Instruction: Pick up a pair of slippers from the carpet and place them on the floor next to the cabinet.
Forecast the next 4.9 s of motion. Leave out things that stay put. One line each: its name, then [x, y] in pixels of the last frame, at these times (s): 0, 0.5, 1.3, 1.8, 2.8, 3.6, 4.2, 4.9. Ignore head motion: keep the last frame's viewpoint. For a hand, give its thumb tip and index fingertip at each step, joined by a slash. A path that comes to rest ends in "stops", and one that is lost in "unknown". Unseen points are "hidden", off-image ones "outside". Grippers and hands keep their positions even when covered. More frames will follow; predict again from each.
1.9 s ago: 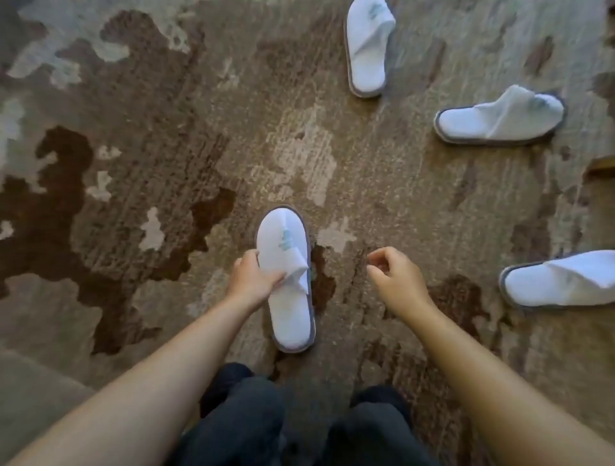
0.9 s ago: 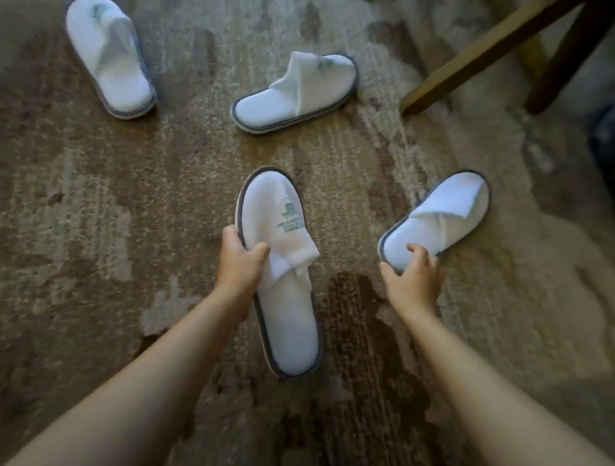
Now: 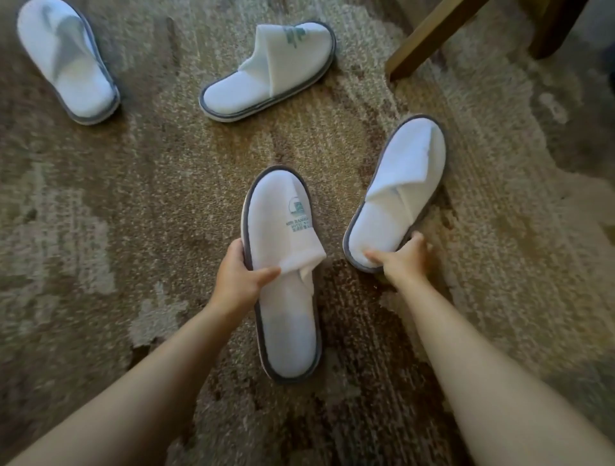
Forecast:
white slipper with green logo: [283, 273] [242, 269] hidden hidden hidden hidden hidden hidden
white slipper with green logo: [397, 194] [338, 191] hidden hidden hidden hidden hidden hidden
left hand: [281, 264]/[262, 238] [237, 260]/[218, 240] unknown
right hand: [362, 250]/[405, 234] [333, 252]/[372, 239] unknown

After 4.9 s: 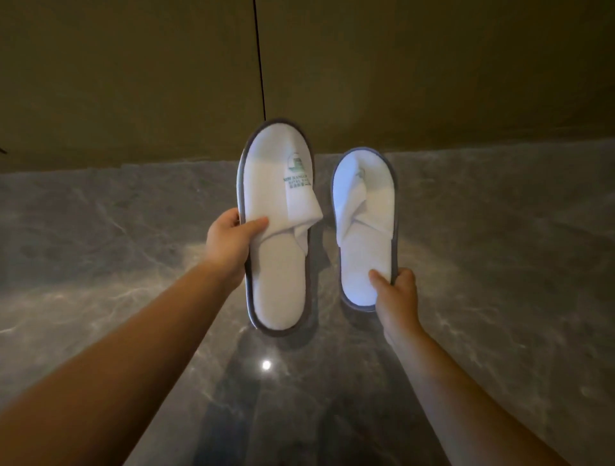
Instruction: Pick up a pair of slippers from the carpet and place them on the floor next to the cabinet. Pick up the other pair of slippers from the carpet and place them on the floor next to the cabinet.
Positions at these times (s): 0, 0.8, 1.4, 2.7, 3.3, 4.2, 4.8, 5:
white slipper with green logo: [279, 228] [280, 255] [242, 234] [240, 229] [240, 229] [216, 251] stops
white slipper with green logo: [365, 229] [382, 242] [382, 242] [328, 228] [309, 223] hidden hidden hidden
left hand: [268, 218]/[265, 214] [267, 245]/[265, 240] [246, 287]/[230, 242] [263, 301]/[254, 254] [263, 301]/[254, 255] outside unknown
right hand: [369, 268]/[382, 266] [290, 279]/[301, 269] [273, 260]/[293, 232] [310, 289]/[337, 250] [291, 280]/[322, 245] [68, 159]/[120, 126] unknown

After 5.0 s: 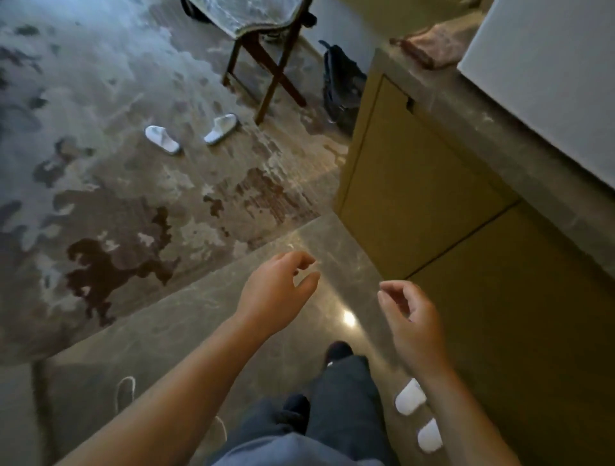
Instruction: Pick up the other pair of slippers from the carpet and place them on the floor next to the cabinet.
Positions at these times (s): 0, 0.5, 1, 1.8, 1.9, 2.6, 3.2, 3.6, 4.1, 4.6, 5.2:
white slipper with green logo: [162, 139] [162, 139] [162, 139] [162, 139] [162, 139] [161, 140] [161, 139] [153, 102] outside outside outside
white slipper with green logo: [221, 129] [221, 129] [221, 129] [221, 129] [221, 129] [210, 128] [199, 132] [173, 92] outside outside [200, 10]
left hand: [318, 266]/[315, 250] [198, 113]/[198, 110] [118, 52]/[120, 53] [123, 51]/[124, 54] [136, 73]/[136, 76] [175, 148]/[159, 147] [175, 147]/[163, 149] [155, 109]/[146, 106] outside outside [223, 12]/outside
right hand: [376, 292]/[373, 290] [247, 82]/[243, 79] [160, 15]/[155, 12] [166, 39]/[165, 39] [175, 66]/[177, 67] [208, 141]/[215, 129] [204, 139]/[210, 133] [180, 100]/[183, 93] outside outside [183, 44]/[177, 51]

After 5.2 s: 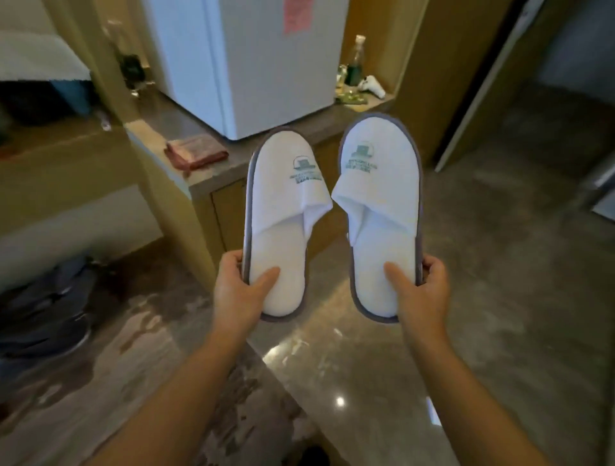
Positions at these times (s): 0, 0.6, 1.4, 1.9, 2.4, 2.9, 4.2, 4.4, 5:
white slipper with green logo: [283, 224] [494, 168] [552, 111] [488, 123] [446, 166] [418, 208] [398, 224] stops
white slipper with green logo: [381, 218] [566, 197] [595, 131] [516, 129] [462, 172] [431, 211] [424, 205] stops
left hand: [274, 263]/[250, 253] [482, 185]/[472, 177] [551, 121]/[540, 119] [495, 125]/[483, 127] [454, 169]/[448, 169] [423, 212]/[418, 212] [399, 236]/[388, 232] stops
right hand: [386, 261]/[408, 253] [565, 214]/[585, 215] [606, 135]/[614, 137] [532, 126]/[533, 127] [475, 170]/[474, 171] [438, 212]/[439, 212] [407, 224]/[405, 220] [407, 233]/[405, 223] [402, 236]/[400, 224]

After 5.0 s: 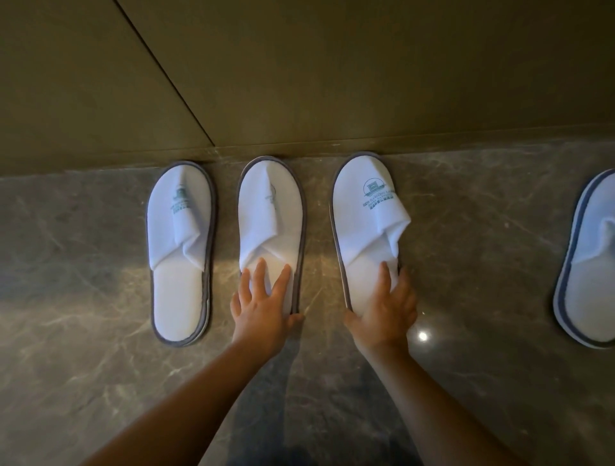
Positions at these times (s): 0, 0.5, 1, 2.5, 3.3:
white slipper with green logo: [591, 259] [591, 259] [591, 259] [457, 233] [451, 235]
left hand: [301, 309]/[284, 260] [304, 308]/[284, 259] [392, 308]/[382, 255] [393, 313]/[387, 257] [393, 314]/[385, 257]
right hand: [341, 305]/[384, 260] [340, 302]/[382, 258] [489, 306]/[541, 284] [437, 309]/[491, 273] [432, 313]/[489, 276]

